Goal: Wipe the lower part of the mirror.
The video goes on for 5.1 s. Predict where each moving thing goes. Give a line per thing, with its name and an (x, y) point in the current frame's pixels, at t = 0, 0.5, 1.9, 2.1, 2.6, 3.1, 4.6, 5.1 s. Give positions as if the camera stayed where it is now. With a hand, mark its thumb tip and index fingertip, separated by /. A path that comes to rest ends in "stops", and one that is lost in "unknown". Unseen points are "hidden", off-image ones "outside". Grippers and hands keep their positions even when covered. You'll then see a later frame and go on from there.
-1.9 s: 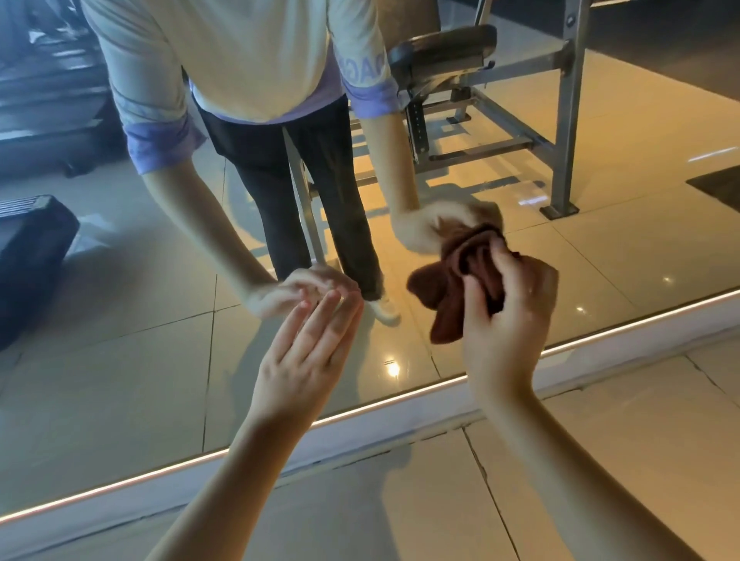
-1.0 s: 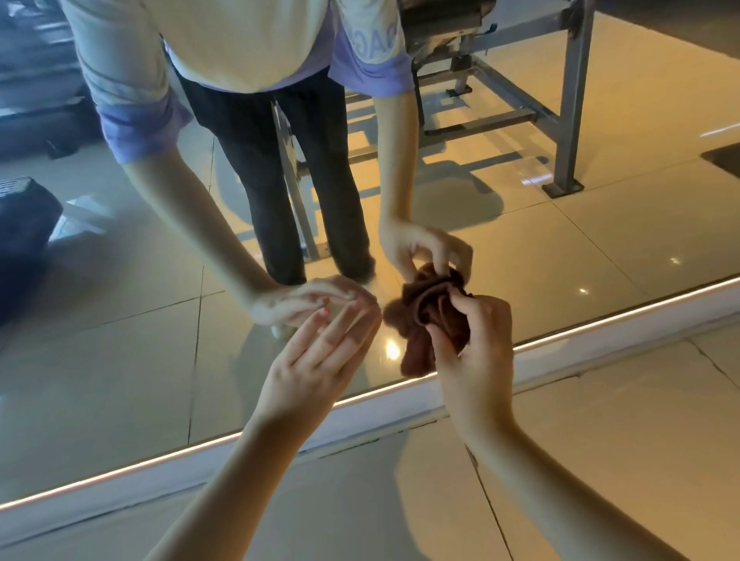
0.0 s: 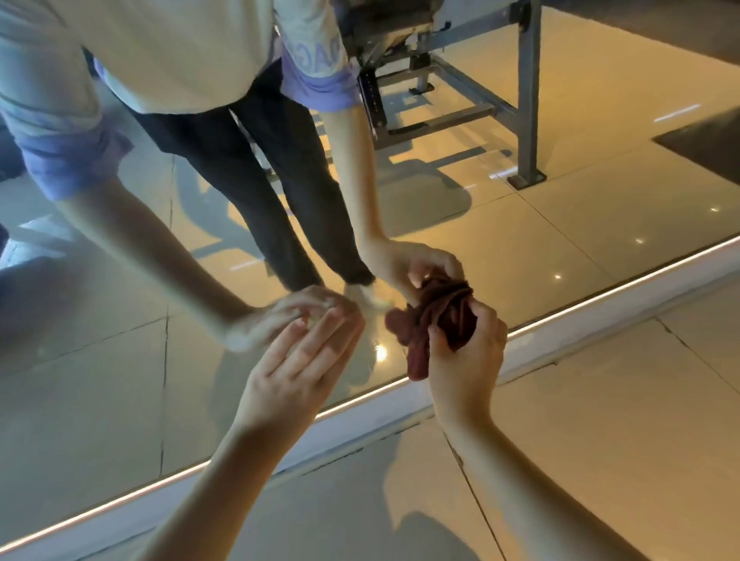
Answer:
dark red cloth: (442, 322) (439, 319) (536, 272) (587, 243) (595, 250) (617, 239) (698, 200) (714, 199)
left hand: (324, 338)/(353, 311) (349, 331)/(380, 306) (436, 281)/(466, 255) (454, 273)/(480, 248) (491, 266)/(516, 235) (560, 241)/(578, 209) (614, 219)/(631, 194) (620, 218)/(644, 189)
right hand: (435, 327)/(459, 301) (446, 315)/(468, 298) (544, 264)/(563, 248) (594, 234)/(615, 218) (595, 245)/(616, 223) (624, 233)/(643, 212) (703, 196)/(726, 177) (713, 204)/(736, 181)

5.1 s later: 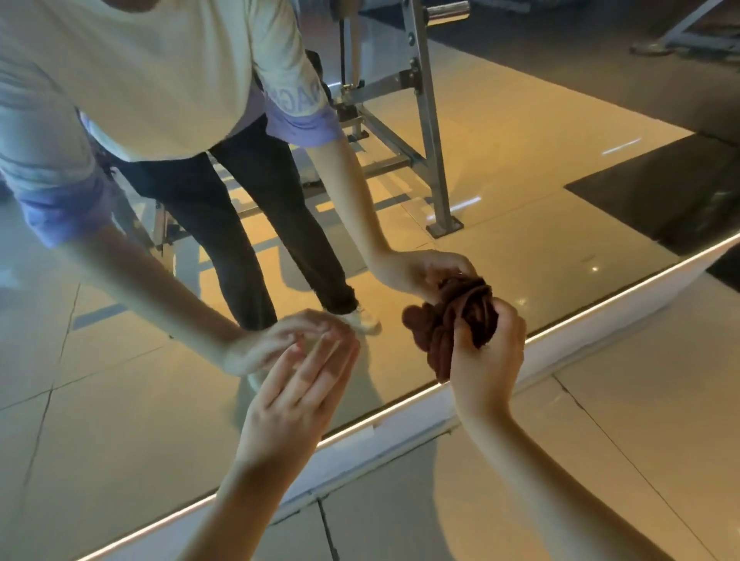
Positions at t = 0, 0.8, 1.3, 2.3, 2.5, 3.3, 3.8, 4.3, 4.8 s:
dark red cloth: (464, 318) (496, 311) (485, 313) (552, 278) (529, 288) (563, 271) (600, 258) (609, 245) (637, 247)
left hand: (317, 365)/(344, 331) (362, 353)/(387, 318) (399, 325)/(424, 294) (430, 314)/(463, 279) (439, 308)/(471, 272) (462, 304)/(499, 266) (497, 281)/(526, 252) (520, 272)/(542, 244) (525, 271)/(548, 241)
right hand: (462, 324)/(483, 300) (489, 311)/(510, 288) (481, 315)/(498, 291) (553, 274)/(574, 256) (530, 286)/(550, 265) (563, 272)/(582, 250) (605, 252)/(620, 234) (594, 248)/(625, 221) (636, 239)/(654, 229)

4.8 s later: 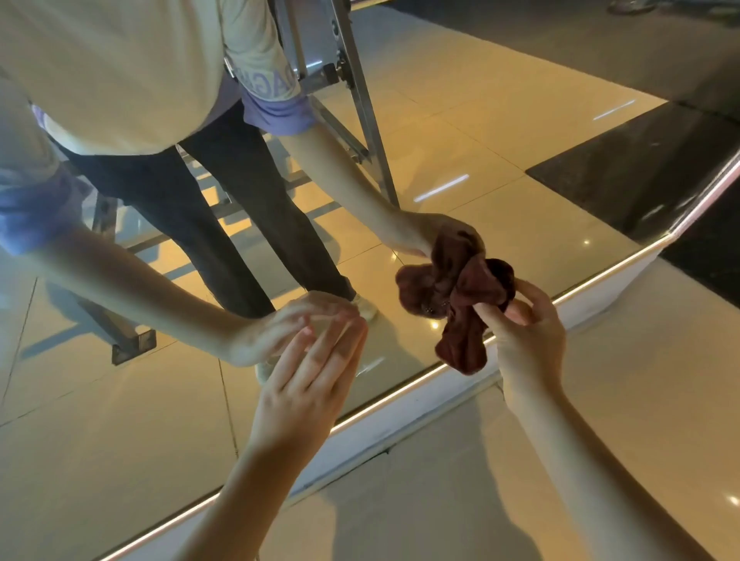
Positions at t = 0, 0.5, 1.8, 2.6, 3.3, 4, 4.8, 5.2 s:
dark red cloth: (474, 305) (469, 276) (482, 280) (483, 289) (500, 271) (530, 255) (557, 245) (584, 231)
left hand: (330, 351)/(349, 316) (346, 332)/(369, 295) (348, 332)/(370, 293) (370, 317)/(386, 276) (375, 304)/(397, 270) (419, 283)/(438, 251) (463, 256)/(495, 213) (461, 254)/(493, 212)
right hand: (472, 296)/(492, 283) (455, 282)/(511, 261) (488, 272)/(523, 253) (490, 272)/(506, 255) (501, 264)/(518, 238) (528, 246)/(546, 221) (564, 220)/(587, 200) (600, 207)/(607, 193)

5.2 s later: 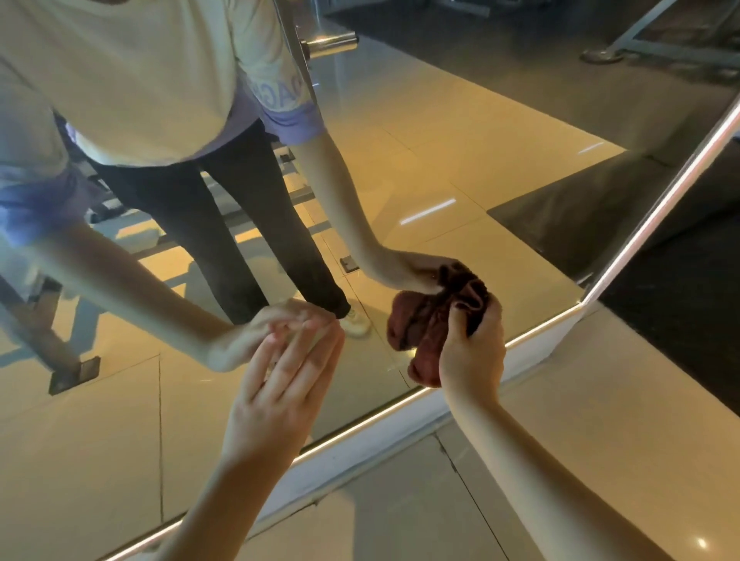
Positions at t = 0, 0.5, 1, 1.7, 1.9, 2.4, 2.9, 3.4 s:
dark red cloth: (449, 323) (457, 306) (468, 306) (480, 303) (513, 278) (517, 275) (562, 252) (562, 252)
left hand: (298, 356)/(322, 320) (341, 320)/(360, 290) (344, 330)/(362, 292) (349, 328)/(374, 297) (367, 323)/(393, 292) (414, 306)/(439, 273) (444, 303)/(462, 274) (437, 300)/(459, 271)
right hand: (459, 302)/(473, 285) (447, 315)/(494, 270) (466, 297)/(487, 274) (479, 294)/(493, 273) (508, 270)/(528, 250) (511, 275)/(521, 258) (572, 236)/(583, 215) (567, 246)/(609, 217)

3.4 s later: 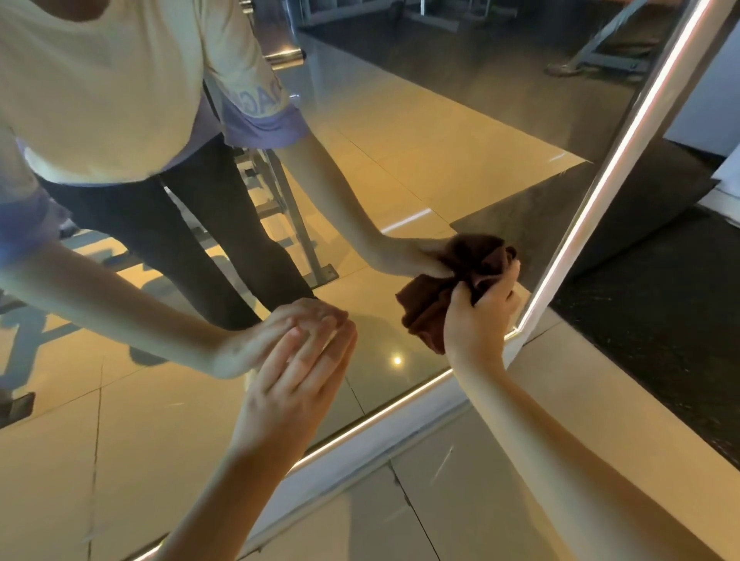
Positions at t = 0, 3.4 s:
dark red cloth: (466, 289) (503, 322)
left hand: (308, 356)/(336, 320) (391, 355)/(417, 321)
right hand: (469, 284)/(512, 251) (511, 313)/(508, 312)

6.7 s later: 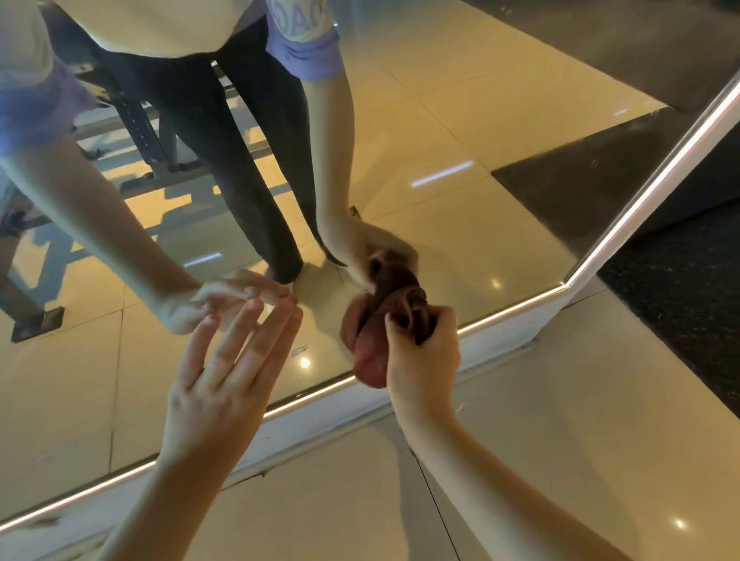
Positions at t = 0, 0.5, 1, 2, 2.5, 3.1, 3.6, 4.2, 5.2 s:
dark red cloth: hidden (384, 317) (390, 323) (288, 379) (301, 374) (273, 379) (213, 407) (216, 394) (92, 455)

